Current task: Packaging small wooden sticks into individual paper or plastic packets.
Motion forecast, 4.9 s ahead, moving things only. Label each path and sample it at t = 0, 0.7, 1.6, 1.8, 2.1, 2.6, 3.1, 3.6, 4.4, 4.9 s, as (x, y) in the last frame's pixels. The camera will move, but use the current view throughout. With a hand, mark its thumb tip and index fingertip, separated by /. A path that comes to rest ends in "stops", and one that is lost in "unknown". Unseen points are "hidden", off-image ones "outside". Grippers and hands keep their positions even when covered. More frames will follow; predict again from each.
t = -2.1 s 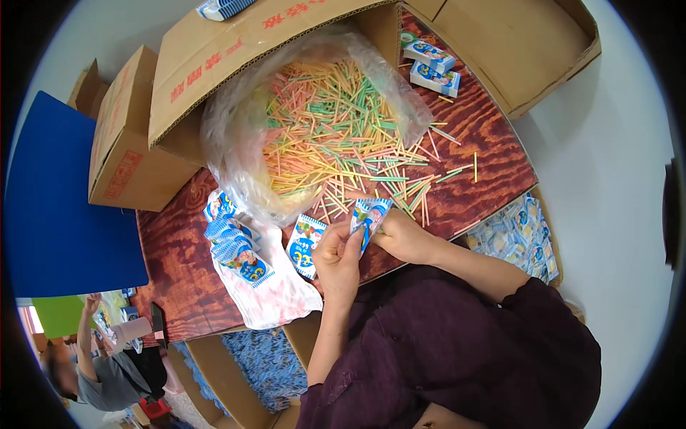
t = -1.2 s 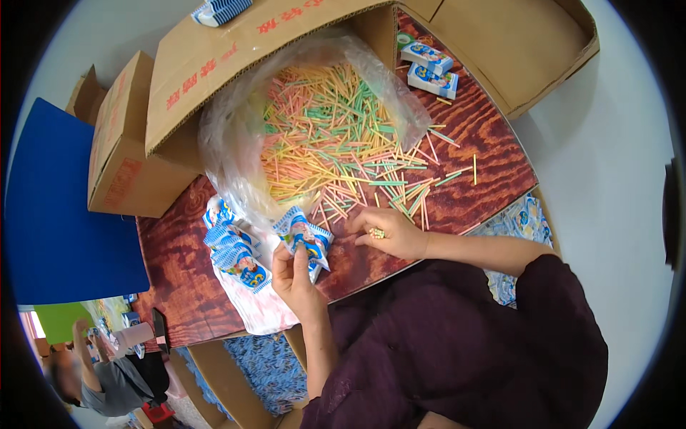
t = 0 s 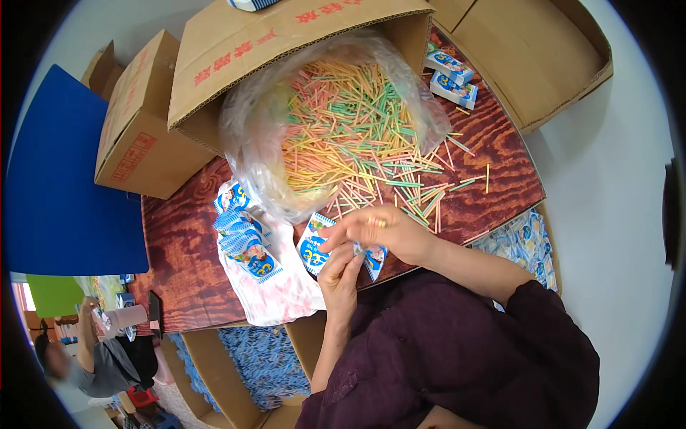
blue and white printed packet: (372, 261) (364, 263) (309, 287) (261, 268) stops
blue and white printed packet: (315, 243) (315, 243) (315, 243) (315, 243) (315, 243) (318, 233) (327, 238) (326, 240) (318, 242) (339, 266)
bunch of thin colored sticks: (377, 224) (367, 260) hidden hidden hidden hidden hidden hidden hidden hidden
left hand: (361, 259)/(363, 251) (363, 270)/(361, 252) (311, 283)/(309, 277) (268, 270)/(259, 265) (271, 267)/(232, 267) (332, 251)/(326, 237) (315, 247)/(314, 247) (313, 252)/(312, 250) (313, 259)/(311, 253) (335, 265)/(323, 258)
right hand: (356, 227)/(332, 235) (383, 268)/(376, 261) (369, 271)/(359, 265) (373, 258)/(367, 256) (382, 228)/(377, 228) (377, 229)/(373, 227) (374, 232)/(371, 230) (351, 248)/(353, 260) (334, 226)/(340, 219) (340, 247)/(344, 242)

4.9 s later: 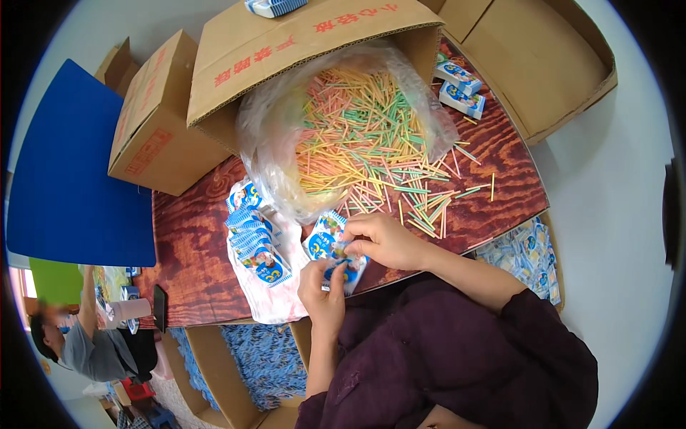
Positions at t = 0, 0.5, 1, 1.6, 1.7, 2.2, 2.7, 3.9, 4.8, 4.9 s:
blue and white printed packet: (347, 266) (353, 258) (331, 260) (327, 260) (325, 262) (327, 268) (327, 264) (329, 242) (310, 255) (308, 255)
bunch of thin yellow sticks: hidden hidden hidden hidden (347, 76) (349, 71) (382, 120) (384, 154) (376, 234) (374, 236)
left hand: (343, 266)/(331, 259) (342, 258)/(340, 261) (320, 265)/(324, 267) (320, 267)/(323, 269) (318, 269)/(322, 271) (319, 275)/(323, 276) (321, 271)/(325, 272) (322, 252)/(327, 246) (310, 266)/(315, 261) (309, 270)/(314, 260)
right hand: (348, 249)/(352, 244) (351, 235)/(360, 232) (344, 96)/(348, 97) (351, 87)/(346, 74) (355, 81)/(351, 69) (345, 80)/(347, 82) (354, 103)/(356, 113) (361, 157)/(363, 163) (358, 246)/(365, 239) (358, 247)/(364, 240)

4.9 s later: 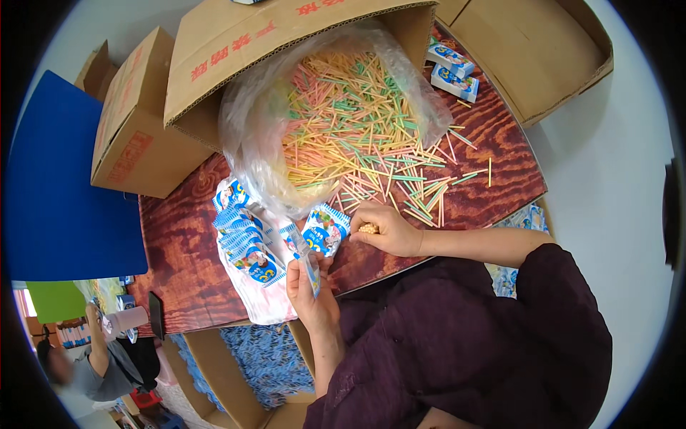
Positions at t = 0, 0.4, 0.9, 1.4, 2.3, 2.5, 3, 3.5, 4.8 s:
blue and white printed packet: (301, 255) (303, 260) (391, 237) (386, 235) (286, 254) (295, 250) (305, 249) (302, 253) (364, 265)
bunch of thin yellow sticks: (369, 228) (371, 190) hidden hidden (385, 239) (387, 225) (407, 154) (380, 224) (371, 230)
left hand: (304, 268)/(308, 258) (305, 271)/(308, 263) (377, 242)/(376, 240) (367, 239)/(364, 238) (285, 266)/(289, 258) (293, 264)/(299, 259) (302, 263)/(305, 258) (298, 266)/(303, 260) (351, 268)/(351, 263)
right hand: (353, 241)/(359, 232) (359, 200)/(360, 205) (368, 246)/(352, 219) (374, 250)/(359, 221) (367, 250)/(364, 250) (368, 236)/(362, 233) (388, 151)/(381, 158) (355, 230)/(357, 230) (361, 188)/(340, 212)

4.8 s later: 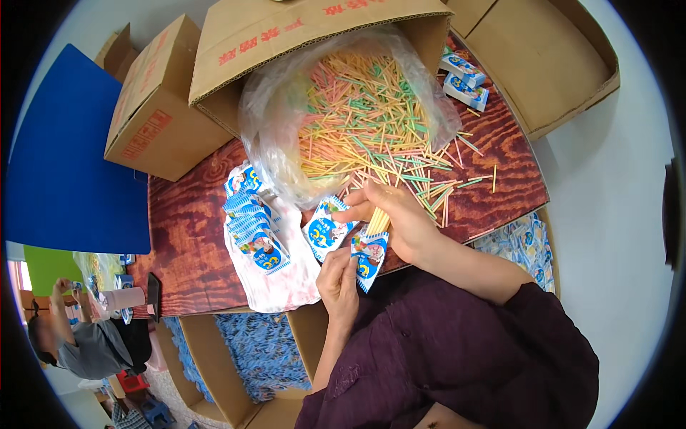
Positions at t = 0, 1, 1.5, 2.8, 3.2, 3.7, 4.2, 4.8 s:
blue and white printed packet: (368, 258) (375, 268) (380, 262) (315, 272) (308, 292) (268, 255) stops
left hand: (355, 260)/(355, 256) (353, 264)/(354, 251) (375, 269)/(368, 247) (319, 273)/(313, 268) (292, 284)/(293, 280) (251, 250)/(243, 250) (337, 239)/(333, 235) (347, 248)/(342, 248)
right hand: (371, 180)/(350, 203) (360, 289)/(341, 234) (384, 255)/(382, 252) (342, 274)/(339, 257) (339, 284)/(320, 273) (372, 254)/(361, 246) (376, 247)/(368, 240) (354, 226)/(358, 239)

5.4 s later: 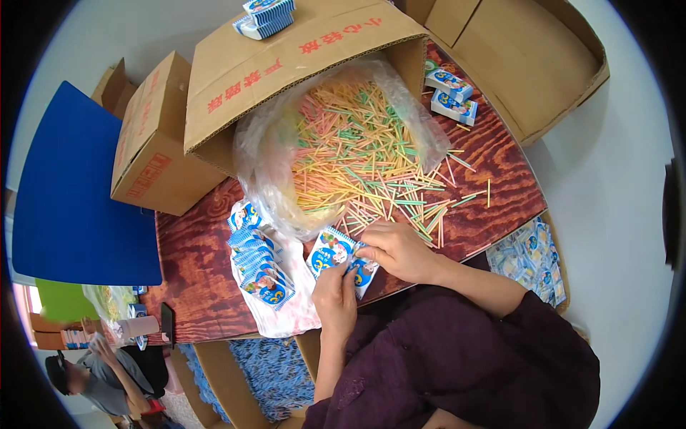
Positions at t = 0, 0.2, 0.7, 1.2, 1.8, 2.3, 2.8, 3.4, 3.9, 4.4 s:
blue and white printed packet: (360, 269) (340, 263) (334, 270) (348, 264) (354, 264) (317, 195) (364, 203) (316, 236) (316, 270) (395, 249)
bunch of thin yellow sticks: hidden hidden hidden (332, 92) (346, 115) (375, 180) (385, 240) (379, 240) (381, 250) hidden
left hand: (350, 272)/(344, 271) (332, 276)/(328, 273) (327, 278)/(325, 279) (338, 276)/(336, 275) (343, 274)/(344, 275) (316, 209)/(319, 201) (354, 212)/(359, 209) (315, 250)/(318, 242) (319, 283)/(321, 276) (376, 252)/(376, 247)
right hand: (358, 256)/(369, 253) (348, 229)/(351, 233) (345, 105)/(345, 100) (339, 102)/(333, 94) (341, 121)/(339, 126) (362, 179)/(359, 187) (365, 234)/(368, 245) (358, 252)/(365, 255) (365, 258)/(366, 249) (365, 257)/(364, 242)

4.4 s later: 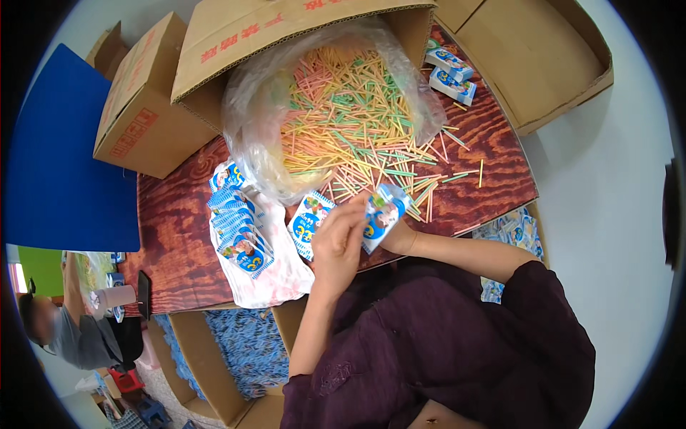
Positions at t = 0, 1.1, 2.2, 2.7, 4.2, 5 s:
blue and white printed packet: (383, 216) (341, 249) (355, 248) (347, 230) (258, 247) (247, 246)
bunch of thin yellow sticks: hidden (396, 234) (367, 217) (349, 220) hidden hidden
left hand: (361, 220)/(361, 214) (329, 257)/(331, 253) (343, 252)/(344, 249) (336, 247)/(336, 237) (254, 241)/(232, 239) (263, 245)/(216, 243)
right hand: (349, 227)/(348, 211) (364, 244)/(364, 236) (357, 186)/(327, 212) (357, 239)/(338, 205) (349, 260)/(338, 255) (355, 260)/(344, 256)

